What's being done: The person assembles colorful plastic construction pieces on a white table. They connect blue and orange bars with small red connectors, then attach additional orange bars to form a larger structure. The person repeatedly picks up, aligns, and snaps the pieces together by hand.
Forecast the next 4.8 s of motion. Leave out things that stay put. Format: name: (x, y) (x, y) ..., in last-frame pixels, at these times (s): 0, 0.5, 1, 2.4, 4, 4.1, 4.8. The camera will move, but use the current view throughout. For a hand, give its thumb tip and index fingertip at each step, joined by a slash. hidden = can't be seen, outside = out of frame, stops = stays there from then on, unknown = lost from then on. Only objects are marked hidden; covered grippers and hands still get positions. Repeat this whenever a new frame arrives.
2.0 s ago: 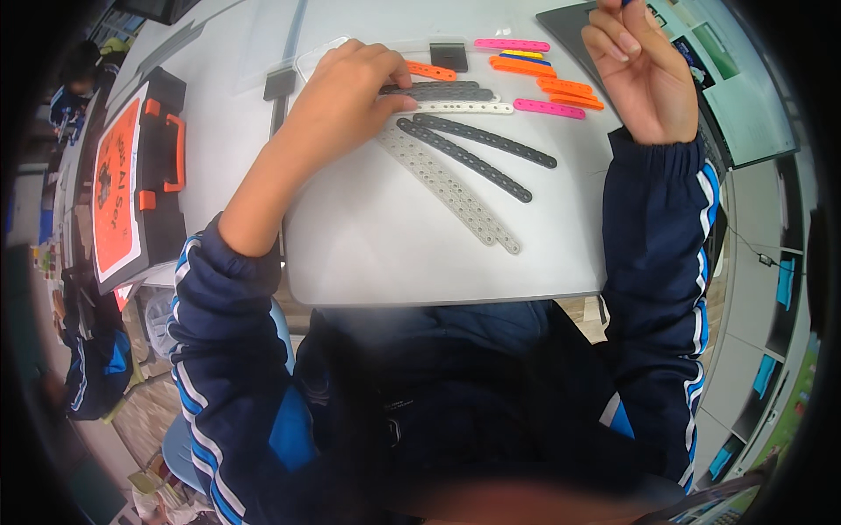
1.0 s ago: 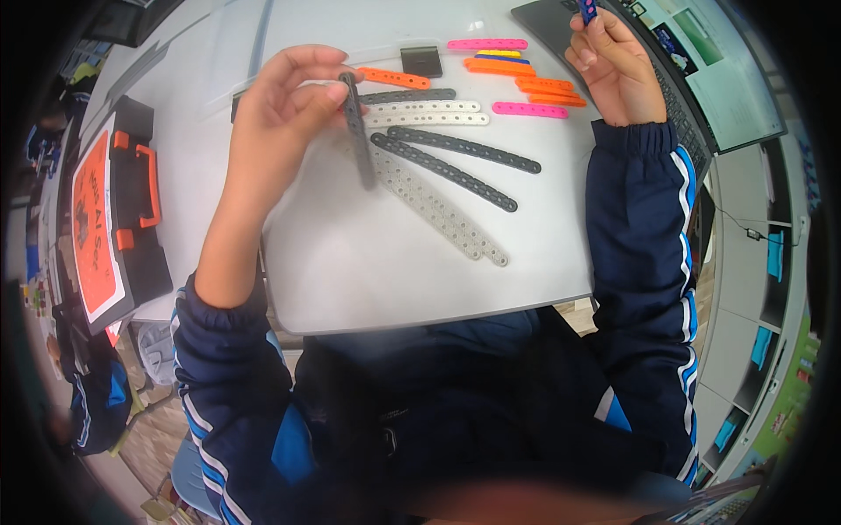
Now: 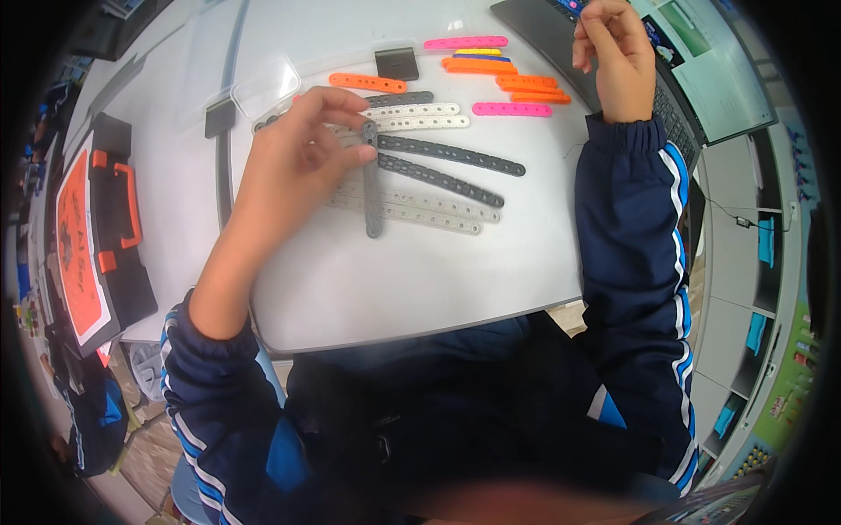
blue bar with pink pins: (572, 7) (549, 22) (511, 28) (436, 64) (436, 116) (436, 116) (422, 142)
orange perforated bar: (526, 80) (526, 80) (516, 81) (342, 117) (382, 127) (381, 125) (361, 146)
orange perforated bar: (531, 88) (531, 88) (528, 89) (460, 151) stops
left hand: (361, 154)/(356, 111) (350, 131)/(348, 109) (314, 91)/(309, 80) (343, 92)/(355, 78) (391, 148)/(378, 106) (394, 151)/(377, 107) (398, 168)/(367, 129)
right hand: (586, 20)/(581, 20) (558, 52)/(561, 46) (544, 95)/(516, 49) (472, 75)/(455, 87) (462, 118)/(465, 103) (461, 119)/(465, 104) (448, 143)/(453, 127)

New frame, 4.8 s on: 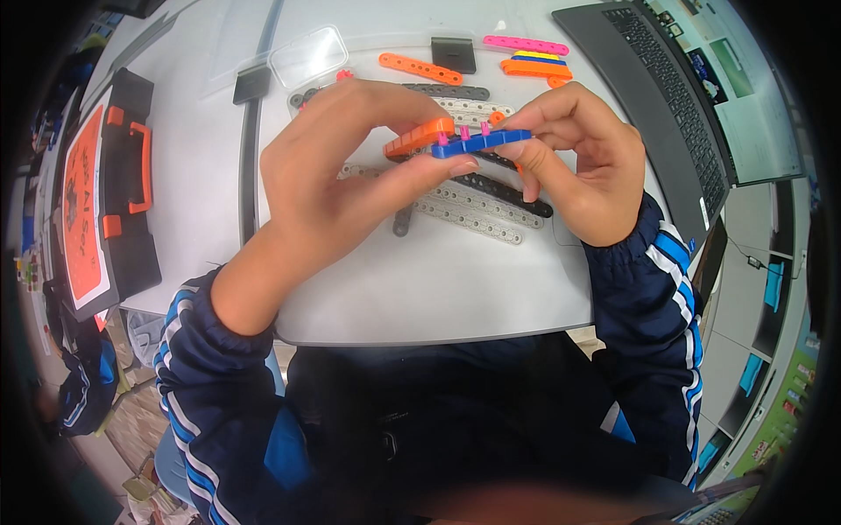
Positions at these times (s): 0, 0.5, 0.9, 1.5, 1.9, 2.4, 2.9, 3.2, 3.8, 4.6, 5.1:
blue bar with pink pins: (481, 142) (479, 129) (465, 121) (478, 129) (490, 193) (483, 219) (492, 200) (481, 207) (488, 186) (470, 138) (483, 167)
orange perforated bar: (419, 136) (424, 119) (419, 117) (406, 59) (440, 100) (450, 99) (442, 95) (441, 117) (439, 163) (416, 149) (436, 156)
orange perforated bar: (518, 165) (518, 165) (518, 165) (519, 87) (503, 138) (477, 186) (482, 174) (482, 171) (485, 149) (452, 111) (454, 134)
orange perforated bar: (559, 81) (559, 81) (559, 81) (559, 81) (559, 81) (559, 81) (559, 81) (559, 81) (568, 77) (574, 73) (506, 139)
left hand: (452, 166)/(428, 119) (441, 153)/(429, 108) (409, 123)/(418, 103) (416, 142)/(420, 131) (426, 167)/(437, 153) (426, 170)/(444, 162) (425, 170)/(459, 155) (434, 175)/(458, 154) (425, 170)/(444, 143) (424, 153)/(432, 129) (424, 166)/(448, 139)
right hand: (506, 147)/(513, 131) (509, 139)/(518, 118) (514, 132)/(531, 101) (521, 108)/(533, 102) (506, 145)/(490, 121) (491, 190)/(472, 166) (494, 178)/(478, 153) (494, 178)/(478, 151) (515, 137)/(502, 111) (578, 80)/(585, 71) (515, 141)/(501, 121)

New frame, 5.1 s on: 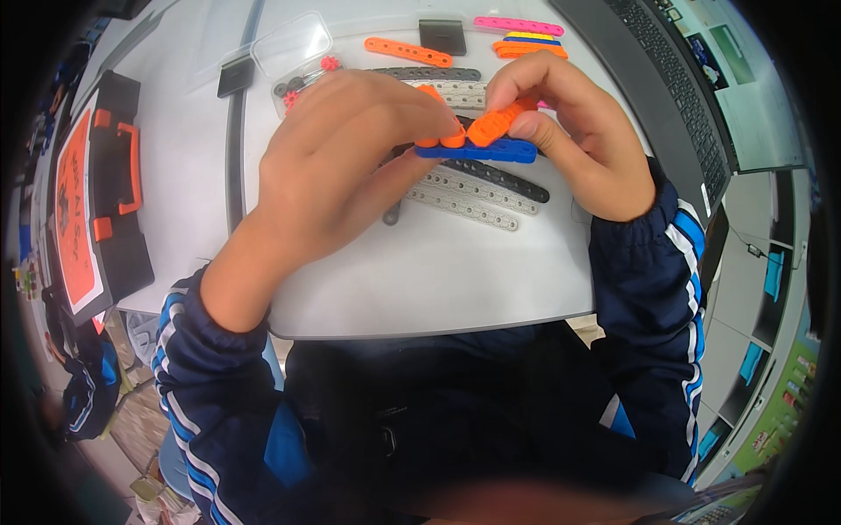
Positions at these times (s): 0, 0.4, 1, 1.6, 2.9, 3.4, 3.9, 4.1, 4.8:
blue bar with pink pins: (476, 151) (469, 170) (457, 157) (449, 143) (451, 157) (447, 159) (471, 173) (463, 170) (455, 184)
orange perforated bar: (426, 140) (420, 135) (411, 127) (403, 111) (435, 91) (433, 90) (439, 87) (442, 95) (426, 126)
orange perforated bar: (443, 115) (440, 122) (437, 134) (428, 120) (455, 104) (457, 104) (462, 109) (463, 113) (460, 139)
orange perforated bar: (499, 121) (488, 141) (472, 135) (459, 132) (501, 111) (484, 146) (488, 148) (488, 146) (485, 171)
left hand: (414, 152)/(437, 122) (409, 154)/(433, 135) (454, 171)/(435, 115) (439, 156)/(449, 101) (395, 146)/(412, 137) (399, 145)/(412, 139) (414, 149)/(417, 156) (402, 148)/(420, 150) (398, 156)/(428, 138)
right hand: (509, 123)/(494, 103) (496, 149)/(484, 130) (494, 151)/(474, 132) (479, 149)/(460, 130) (511, 107)/(484, 100) (496, 114)/(468, 119) (490, 119)/(472, 120) (489, 118)/(467, 121) (482, 144)/(479, 160)

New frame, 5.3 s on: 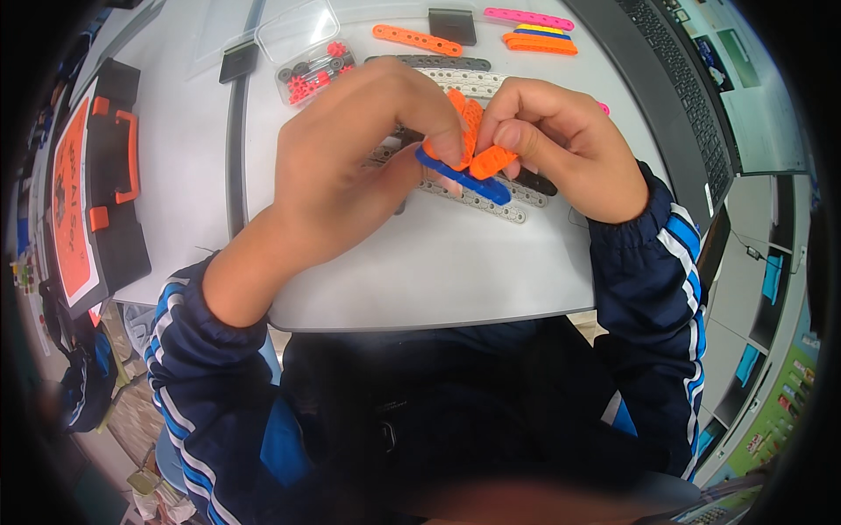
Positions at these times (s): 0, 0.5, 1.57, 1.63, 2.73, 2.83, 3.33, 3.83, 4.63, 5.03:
blue bar with pink pins: (464, 179) (464, 188) (463, 124) (463, 123) (441, 81) (443, 84) (472, 126) (471, 124) (454, 102) (459, 112)
orange perforated bar: (449, 115) (443, 111) (484, 49) (481, 49) (466, 24) (458, 16) (478, 46) (475, 45) (474, 44) (484, 52)
orange perforated bar: (470, 130) (467, 128) (496, 68) (493, 68) (468, 65) (478, 37) (493, 67) (491, 67) (489, 81) (492, 105)
orange perforated bar: (495, 160) (489, 171) (502, 111) (500, 111) (539, 114) (540, 93) (504, 90) (505, 86) (592, 72) (582, 54)
left hand: (401, 144)/(436, 151) (424, 148)/(451, 140) (463, 130)/(461, 89) (462, 131)/(459, 87) (434, 96)/(420, 69) (440, 102)/(424, 76) (454, 125)/(432, 93) (454, 126)/(430, 101) (453, 121)/(437, 98) (456, 127)/(437, 106)
right hand: (492, 132)/(486, 147) (484, 145)/(482, 156) (507, 107)/(502, 95) (503, 108)/(500, 97) (563, 98)/(552, 80) (563, 84)/(551, 67) (525, 87)/(509, 67) (525, 82)/(511, 70) (618, 59)/(578, 20) (600, 46)/(562, 35)

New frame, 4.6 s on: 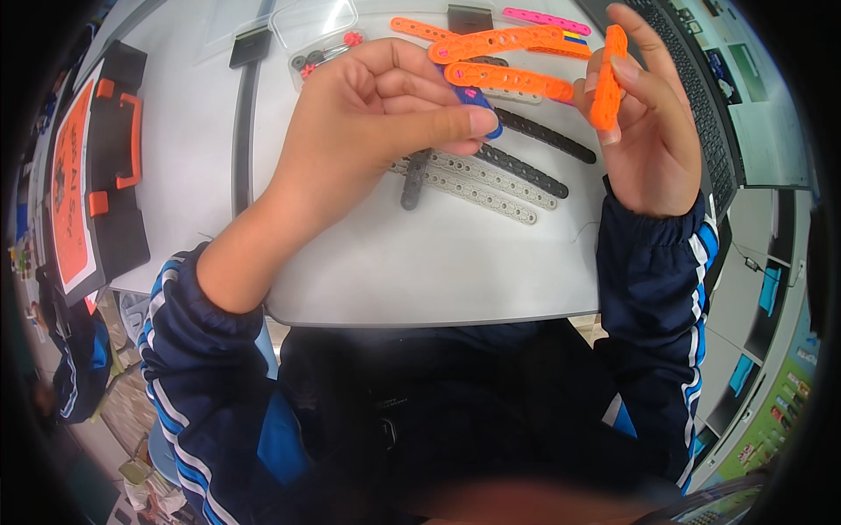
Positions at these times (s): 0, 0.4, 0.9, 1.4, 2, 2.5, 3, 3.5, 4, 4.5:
blue bar with pink pins: (473, 98) (477, 109) (472, 103) (457, 76) (459, 77) (463, 76) (460, 74) (462, 75) (463, 70) hidden
orange perforated bar: (510, 80) (512, 105) (506, 96) (506, 104) (508, 103) (518, 97) (523, 95) (511, 90) stops
orange perforated bar: (610, 79) (600, 59) (537, 113) (546, 119) (550, 118) (555, 112) (560, 107) (552, 108) stops
left hand: (472, 118)/(456, 93) (474, 124)/(455, 102) (468, 119)/(458, 96) (458, 114)/(455, 93) (458, 121)/(450, 95) (463, 122)/(459, 93) (454, 112)/(459, 79) (457, 115)/(444, 45) (456, 111)/(431, 36) unknown
right hand: (637, 68)/(598, 27) (619, 53)/(580, 40) (523, 133)/(521, 132) (534, 123)/(527, 138) (538, 118)/(529, 132) (534, 115)/(531, 120) (541, 122)/(532, 120) (538, 112)/(525, 115) stops

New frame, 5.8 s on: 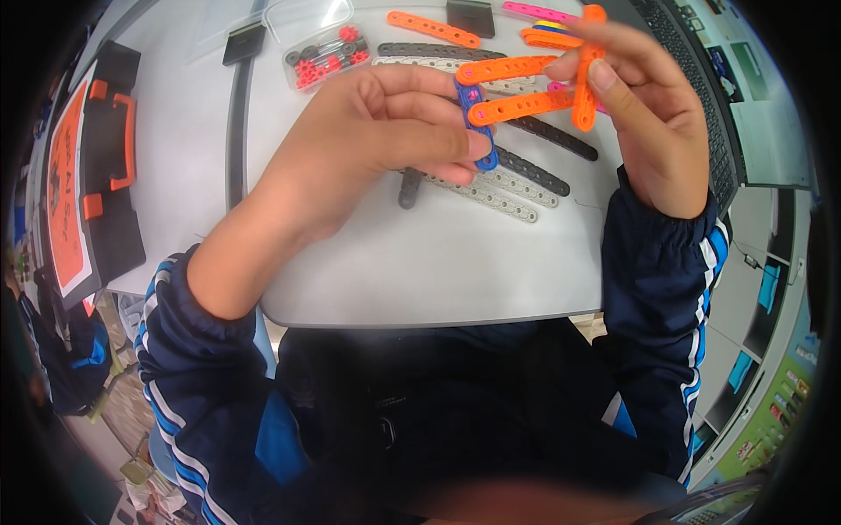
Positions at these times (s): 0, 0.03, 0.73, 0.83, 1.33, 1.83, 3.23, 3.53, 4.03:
blue bar with pink pins: (474, 110) (474, 110) (476, 118) (477, 118) (474, 114) (471, 114) (479, 144) (478, 152) (508, 189)
orange perforated bar: (509, 68) (508, 68) (513, 69) (514, 71) (516, 69) (514, 66) (526, 102) (528, 105) (546, 137)
orange perforated bar: (522, 106) (521, 106) (526, 113) (527, 113) (527, 130) (519, 147) (524, 179) (518, 189) (545, 211)
orange perforated bar: (589, 68) (594, 73) (531, 88) (526, 86) (520, 89) (520, 85) (533, 137) (531, 146) (550, 181)
left hand: (471, 140)/(461, 98) (471, 139)/(461, 97) (471, 141)/(469, 92) (470, 142)/(472, 90) (465, 137)/(465, 82) (468, 137)/(464, 87) (472, 166)/(476, 115) (472, 173)/(483, 118) (502, 175)/(515, 159)
right hand: (589, 65)/(556, 41) (593, 60)/(563, 31) (590, 75)/(573, 62) (584, 77)/(570, 64) (573, 87)/(586, 69) (575, 85)/(585, 62) (560, 101)/(539, 90) (556, 96)/(536, 86) (529, 137)/(526, 126)

